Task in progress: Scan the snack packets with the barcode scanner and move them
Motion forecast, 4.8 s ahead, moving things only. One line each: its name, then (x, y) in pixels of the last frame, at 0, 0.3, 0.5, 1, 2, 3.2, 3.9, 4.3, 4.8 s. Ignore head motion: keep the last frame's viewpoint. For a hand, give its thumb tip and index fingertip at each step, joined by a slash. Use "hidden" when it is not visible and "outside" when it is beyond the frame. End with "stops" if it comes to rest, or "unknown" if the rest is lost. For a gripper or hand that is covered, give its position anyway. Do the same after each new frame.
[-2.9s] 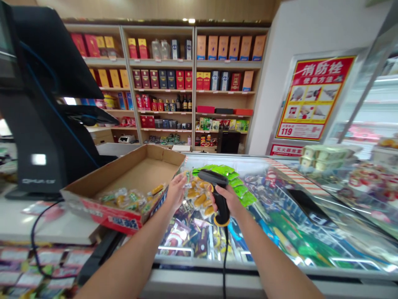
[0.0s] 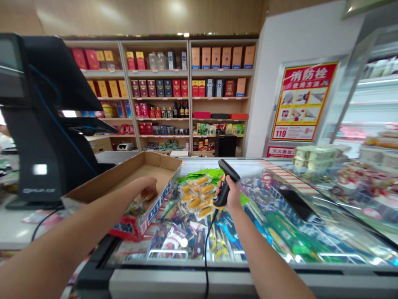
black and yellow barcode scanner: (225, 183) (224, 183) (222, 183) (217, 191) (209, 197) (221, 184) (217, 188) (211, 194) (211, 195)
clear-wrapped yellow snack packet: hidden (147, 188) (165, 167) (178, 177) (178, 180) (175, 200) stops
left hand: (166, 175)/(158, 177) (166, 179)/(162, 176) (168, 165)/(168, 164) (186, 177)/(182, 182) (184, 178)/(184, 176) unknown
right hand: (226, 175)/(224, 178) (225, 175)/(222, 179) (223, 176)/(219, 180) (212, 183)/(211, 189) (201, 193)/(205, 200) (220, 175)/(219, 180) (214, 180)/(212, 185) (205, 188)/(204, 194) (204, 189)/(204, 195)

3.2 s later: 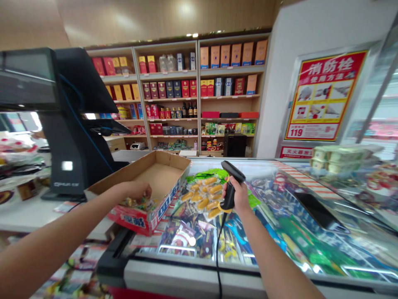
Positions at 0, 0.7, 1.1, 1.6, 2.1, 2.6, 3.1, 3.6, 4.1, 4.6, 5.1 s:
black and yellow barcode scanner: (231, 184) (226, 188) (220, 194) (220, 194) (230, 185) (232, 184) (232, 184) (230, 185) (224, 192) (217, 200) (217, 199)
clear-wrapped yellow snack packet: hidden (195, 176) (195, 181) (195, 182) (192, 183) (195, 187) (179, 211) stops
clear-wrapped yellow snack packet: hidden hidden hidden hidden hidden hidden (137, 203) (162, 165) (191, 183) (187, 182) (187, 182)
right hand: (230, 175)/(228, 180) (223, 180)/(221, 184) (214, 188)/(213, 193) (213, 188)/(213, 194) (230, 177)/(227, 181) (233, 176)/(229, 180) (233, 175)/(229, 180) (230, 177)/(227, 180) (219, 184)/(216, 189) (209, 197)/(212, 203) (209, 196)/(211, 201)

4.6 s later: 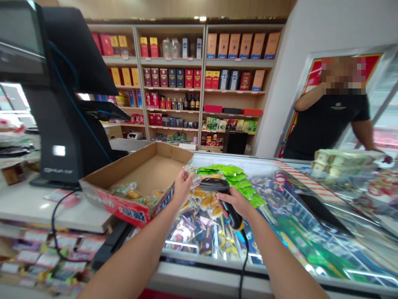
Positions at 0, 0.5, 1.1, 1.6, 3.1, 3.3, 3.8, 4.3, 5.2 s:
black and yellow barcode scanner: (224, 198) (224, 196) (243, 180) (242, 181) (236, 184) (233, 187) (225, 194) (227, 191) (237, 183)
clear-wrapped yellow snack packet: (191, 176) (191, 176) (195, 181) (191, 192) hidden hidden hidden hidden hidden
clear-wrapped yellow snack packet: hidden hidden hidden hidden (194, 181) (197, 181) (197, 177) (197, 177) (196, 191)
left hand: (196, 173)/(192, 174) (197, 174)/(192, 175) (196, 183)/(196, 179) (172, 177)/(170, 178) (194, 172)/(198, 175) (198, 176)/(195, 177) (201, 179)/(198, 171) (201, 179)/(199, 171) (176, 172)/(178, 170)
right hand: (216, 194)/(219, 201) (216, 193)/(217, 198) (245, 172)/(238, 176) (244, 173)/(238, 176) (237, 175)/(233, 179) (231, 178)/(227, 181) (220, 186)/(218, 191) (222, 184)/(219, 190) (237, 174)/(232, 178)

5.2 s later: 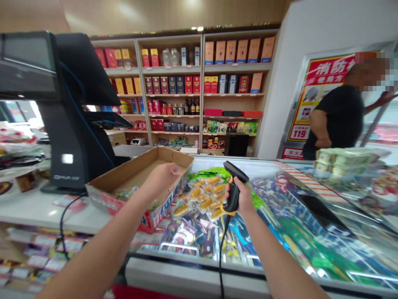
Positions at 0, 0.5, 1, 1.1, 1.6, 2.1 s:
black and yellow barcode scanner: (234, 185) (233, 187) (233, 188) (232, 187) (231, 188) (225, 194)
clear-wrapped yellow snack packet: hidden hidden hidden (154, 161) (193, 172) (197, 180)
right hand: (234, 177)/(230, 181) (233, 177)/(229, 181) (232, 178)/(228, 182) (231, 178)/(228, 182) (228, 180)/(225, 184) (220, 187)/(219, 192)

